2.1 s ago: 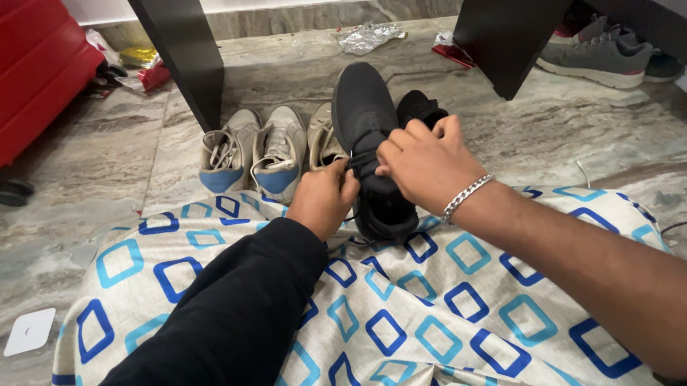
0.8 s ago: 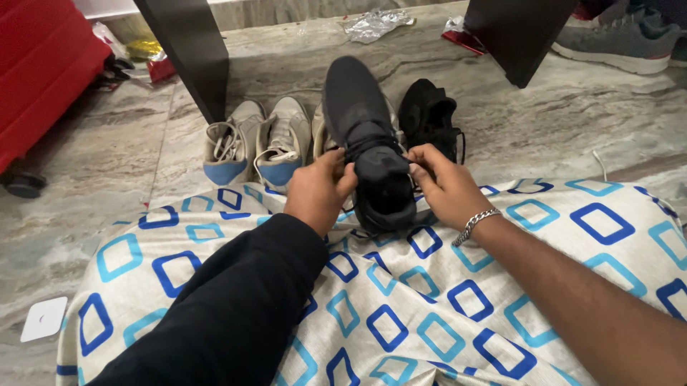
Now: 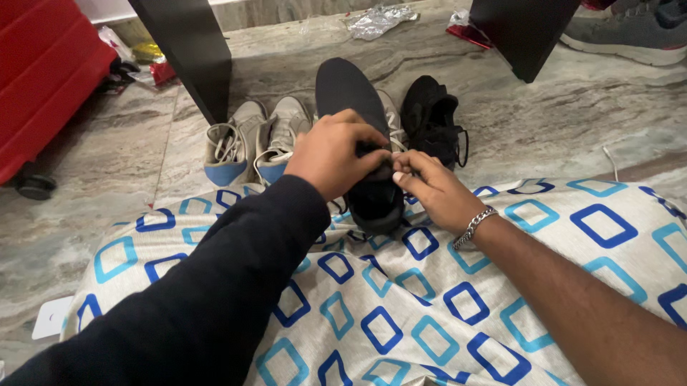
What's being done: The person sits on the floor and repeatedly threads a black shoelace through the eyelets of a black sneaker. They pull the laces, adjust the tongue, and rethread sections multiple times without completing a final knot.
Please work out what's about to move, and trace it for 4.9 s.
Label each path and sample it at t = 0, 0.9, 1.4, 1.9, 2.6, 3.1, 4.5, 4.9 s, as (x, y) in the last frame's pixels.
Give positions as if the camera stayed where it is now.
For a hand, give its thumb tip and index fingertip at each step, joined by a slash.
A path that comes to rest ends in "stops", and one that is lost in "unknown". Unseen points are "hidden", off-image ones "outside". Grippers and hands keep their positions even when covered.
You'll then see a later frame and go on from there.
black sneaker: (361, 145) (373, 148) (384, 149) (386, 146) (389, 147) (386, 146) (382, 148) (376, 147)
black shoelace: (374, 148) (394, 146) (400, 154) (398, 147) (397, 160) (405, 133) (395, 165) (402, 163)
left hand: (379, 156)/(380, 148) (377, 127)/(383, 126) (392, 149)/(395, 121) (393, 125)/(389, 127) (391, 155)/(408, 145) (393, 99)/(402, 98) (377, 161)/(389, 159) (401, 154)/(407, 152)
right hand: (397, 176)/(393, 167) (393, 170)/(399, 157) (397, 171)/(403, 151) (394, 173)/(405, 156) (389, 179)/(395, 172) (396, 172)/(401, 174) (387, 187)/(394, 172) (383, 188)/(390, 173)

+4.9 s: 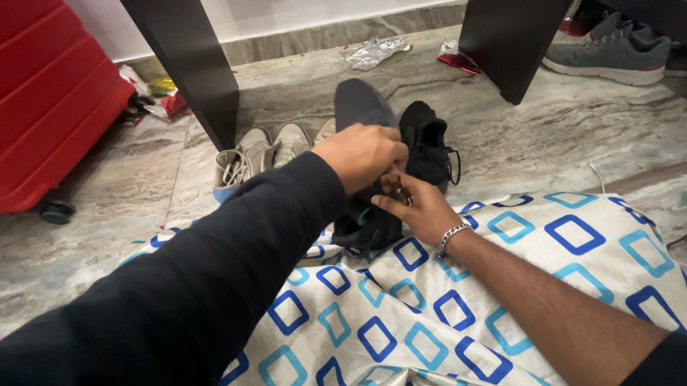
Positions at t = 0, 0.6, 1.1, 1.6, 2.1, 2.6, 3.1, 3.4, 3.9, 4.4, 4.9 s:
black sneaker: (367, 165) (376, 163) (368, 164) (368, 163) (361, 166) (366, 166) (358, 167) (360, 165) (353, 169) (350, 172) (359, 168)
black shoelace: (391, 178) (370, 164) (368, 167) (369, 165) (363, 169) (369, 168) (351, 172) (358, 172) (354, 169) (352, 174) (360, 165)
left hand: (389, 170)/(394, 168) (246, 98)/(215, 73) (346, 176)/(339, 197) (347, 193)/(340, 182) (337, 195)/(341, 195) (341, 191)/(344, 194) (347, 196)/(342, 201) (347, 197)/(342, 199) (345, 194)/(340, 201) (356, 201)/(341, 205) (352, 199)/(340, 202)
right hand: (375, 202)/(382, 188) (391, 191)/(395, 189) (399, 185)/(391, 187) (406, 182)/(394, 188) (401, 185)/(386, 189) (394, 178)/(392, 162) (356, 188)/(362, 177) (373, 176)/(371, 176) (369, 171)/(365, 161) (361, 187)/(366, 179) (368, 175)/(383, 182)

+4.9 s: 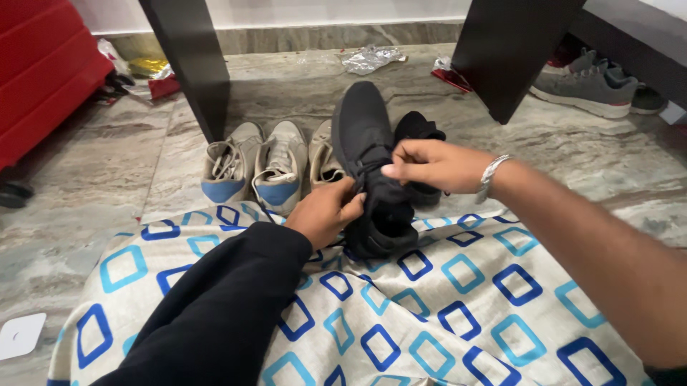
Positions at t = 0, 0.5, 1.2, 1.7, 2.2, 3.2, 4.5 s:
black shoelace: (376, 164) (364, 169) (369, 174) (368, 165) (408, 167) (373, 168) (367, 169)
right hand: (385, 174)/(396, 183) (375, 185)/(375, 180) (381, 197)/(386, 180) (381, 160)/(374, 169) (445, 109)/(437, 130) (376, 180)/(385, 179) (369, 199)/(370, 190)

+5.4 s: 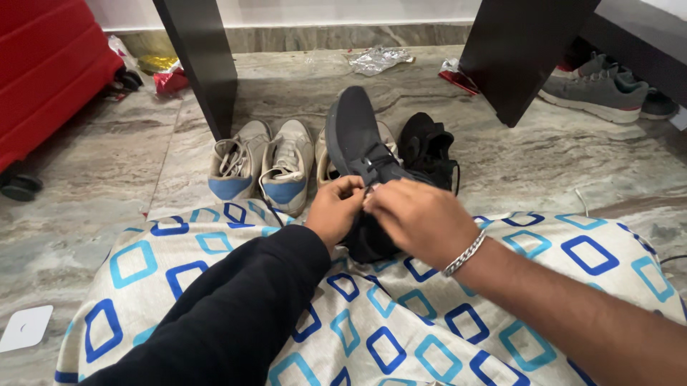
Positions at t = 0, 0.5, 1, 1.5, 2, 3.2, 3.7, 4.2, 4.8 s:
black shoelace: (376, 169) (415, 154) (374, 167) (375, 163) (385, 169) (400, 173) (401, 116) (397, 169) (396, 175)
left hand: (369, 189)/(373, 190) (366, 179)/(361, 200) (345, 170)/(354, 179) (354, 181)/(359, 198) (387, 176)/(388, 162) (399, 178)/(401, 163) (393, 53)/(386, 57) (391, 140)/(427, 129) (399, 159)/(398, 159)
right hand: (372, 208)/(374, 201) (489, 87)/(506, 77) (409, 172)/(412, 187) (398, 184)/(398, 184) (390, 183)/(397, 187) (402, 188)/(406, 186) (402, 191)/(405, 188) (399, 193)/(404, 194) (401, 194)/(408, 195)

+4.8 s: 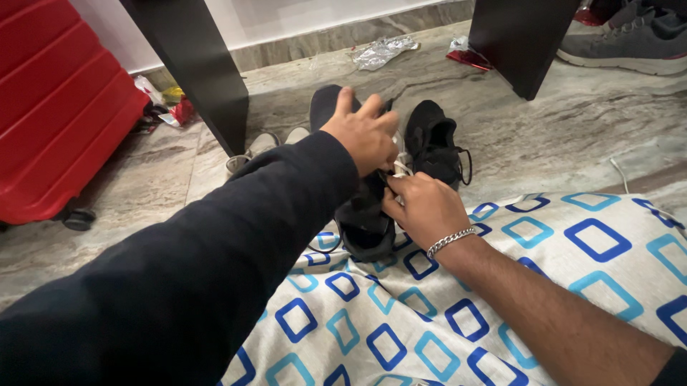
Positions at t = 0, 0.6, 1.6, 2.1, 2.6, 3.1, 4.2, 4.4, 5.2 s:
black sneaker: (354, 174) (356, 175) (343, 180) (330, 194) (350, 172) (364, 167) (365, 171) (369, 169) (375, 172)
black shoelace: (383, 175) (362, 153) (370, 175) (356, 178) (347, 164) (360, 165) (365, 167) (369, 165) (356, 164)
left hand: (383, 159)/(384, 158) (334, 82)/(332, 79) (360, 173)/(376, 164) (368, 156)/(373, 153) (212, 30)/(217, 28) (243, 150)/(212, 131) (346, 183)/(347, 192) (349, 186)/(355, 193) (359, 191)/(360, 199)
right hand: (385, 194)/(395, 194) (384, 194)/(390, 190) (377, 195)/(384, 190) (367, 204)/(368, 190) (389, 191)/(394, 188) (402, 186)/(408, 192) (403, 192)/(403, 189) (400, 174)/(404, 169) (365, 144)/(367, 143)

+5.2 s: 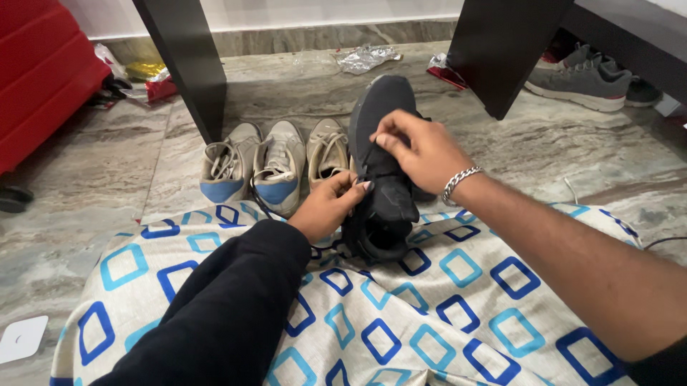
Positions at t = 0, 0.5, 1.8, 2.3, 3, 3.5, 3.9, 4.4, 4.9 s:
black shoelace: (370, 155) (371, 150) (361, 176) (349, 183) (412, 107) (387, 170) (367, 174) (372, 134) (365, 170)
left hand: (366, 184)/(365, 193) (368, 190)/(363, 197) (371, 194)/(369, 197) (370, 194)/(372, 189) (375, 192)/(362, 200) (373, 192)/(359, 201) (374, 194)/(361, 201) (378, 197)/(359, 203) (364, 185)/(364, 192)
right hand: (383, 138)/(383, 137) (365, 154)/(358, 127) (364, 173)/(342, 153) (361, 180)/(353, 169) outside/(471, 3) (501, 115)/(483, 107) (368, 171)/(358, 154) (380, 85)/(384, 88) (369, 149)/(368, 142)

